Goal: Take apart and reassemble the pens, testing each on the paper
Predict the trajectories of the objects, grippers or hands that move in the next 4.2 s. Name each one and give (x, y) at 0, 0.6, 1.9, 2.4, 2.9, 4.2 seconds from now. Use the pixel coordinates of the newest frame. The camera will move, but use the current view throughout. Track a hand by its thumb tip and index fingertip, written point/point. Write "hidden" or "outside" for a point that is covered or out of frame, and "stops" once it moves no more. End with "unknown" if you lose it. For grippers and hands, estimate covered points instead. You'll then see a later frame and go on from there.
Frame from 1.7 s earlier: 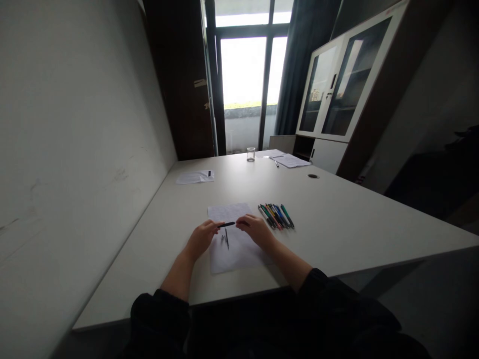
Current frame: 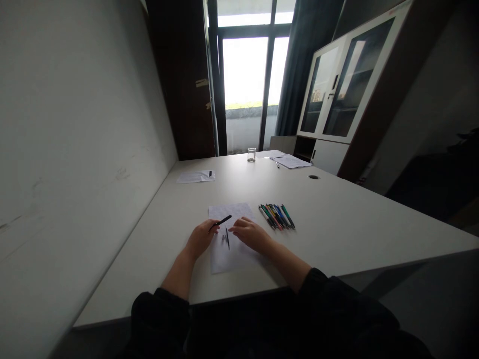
thin ink refill: (228, 238) (232, 243) (234, 211) (231, 214) hidden hidden
right hand: (235, 232)/(229, 232) (235, 238)/(237, 241) (240, 210)/(240, 209) (237, 215)/(235, 211) (233, 217)/(232, 215) (225, 241)/(222, 236)

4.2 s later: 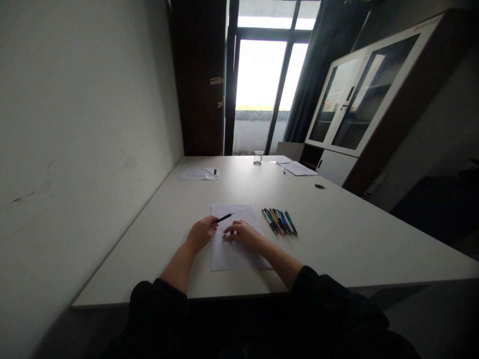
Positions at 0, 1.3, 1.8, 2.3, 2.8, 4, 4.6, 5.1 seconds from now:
small pen spring: (225, 237) (236, 216) hidden hidden hidden hidden hidden hidden
pen tip cone: (225, 238) (225, 238) (225, 238) (225, 238) (225, 238) (225, 238) (223, 237) (237, 217)
right hand: (227, 240)/(224, 234) (240, 217)/(238, 215) (238, 218)/(236, 217) (240, 217)/(239, 215) (237, 219)/(235, 217) (238, 218)/(239, 216) (225, 238)/(222, 240) (238, 220)/(236, 218)

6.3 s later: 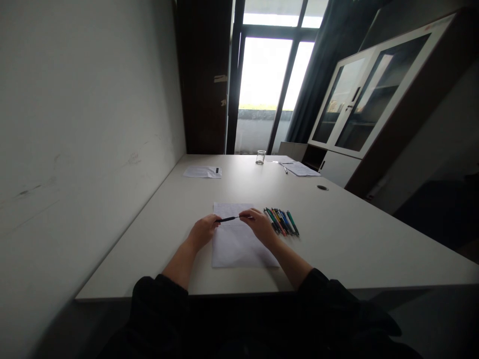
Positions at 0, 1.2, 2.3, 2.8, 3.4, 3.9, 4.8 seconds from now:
right hand: (241, 218)/(240, 216) (240, 218)/(241, 227) (241, 222)/(243, 231) (243, 223)/(241, 220) (242, 224)/(241, 219) (243, 223)/(243, 228) (242, 224)/(242, 227)

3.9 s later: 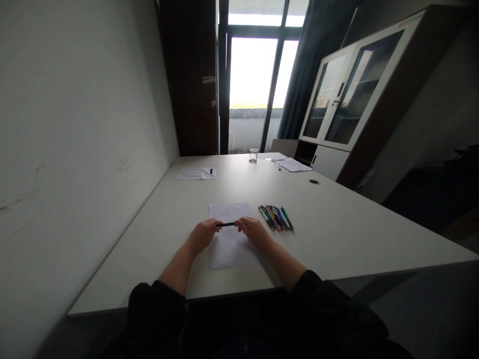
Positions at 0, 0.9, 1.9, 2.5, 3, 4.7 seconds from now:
black pen barrel: (226, 224) (226, 223) (224, 225) (230, 214) (241, 214) (266, 215)
pen tip cone: hidden hidden hidden hidden (241, 230) (254, 227)
left hand: (217, 228)/(224, 226) (217, 227)/(224, 224) (222, 228)/(221, 225) (217, 219)/(213, 211) (215, 218)/(214, 215) (215, 219)/(216, 221)
right hand: (237, 222)/(237, 228) (236, 224)/(237, 226) (234, 228)/(234, 227) (236, 225)/(233, 219) (244, 218)/(238, 216) (269, 201)/(263, 209)

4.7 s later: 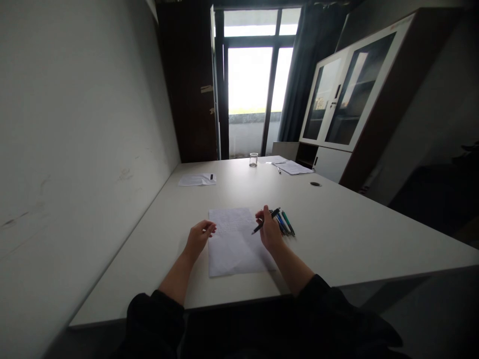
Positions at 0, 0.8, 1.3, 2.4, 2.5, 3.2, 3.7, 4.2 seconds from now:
left hand: (215, 226)/(216, 228) (215, 227)/(217, 229) (216, 227)/(217, 229) (215, 226)/(216, 229) (214, 226)/(216, 228) (210, 231)/(212, 222) (206, 232)/(211, 227) (205, 232)/(211, 226)
right hand: (267, 206)/(262, 214) (286, 206)/(279, 222) (285, 206)/(277, 222) (282, 204)/(275, 220) (282, 203)/(274, 219) (278, 202)/(273, 217) stops

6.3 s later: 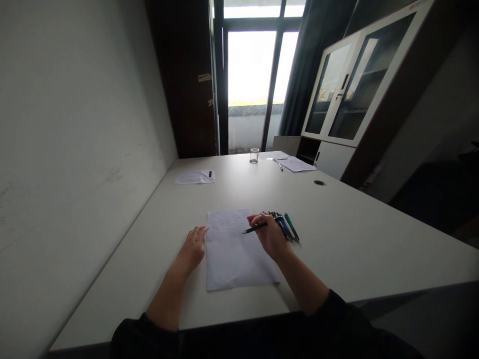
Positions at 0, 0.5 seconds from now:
black pen barrel: (257, 226) (248, 223)
pen tip cone: (245, 232) (235, 233)
left hand: (202, 238)/(210, 229) (218, 249)/(214, 232)
right hand: (262, 214)/(263, 224) (237, 224)/(236, 229)

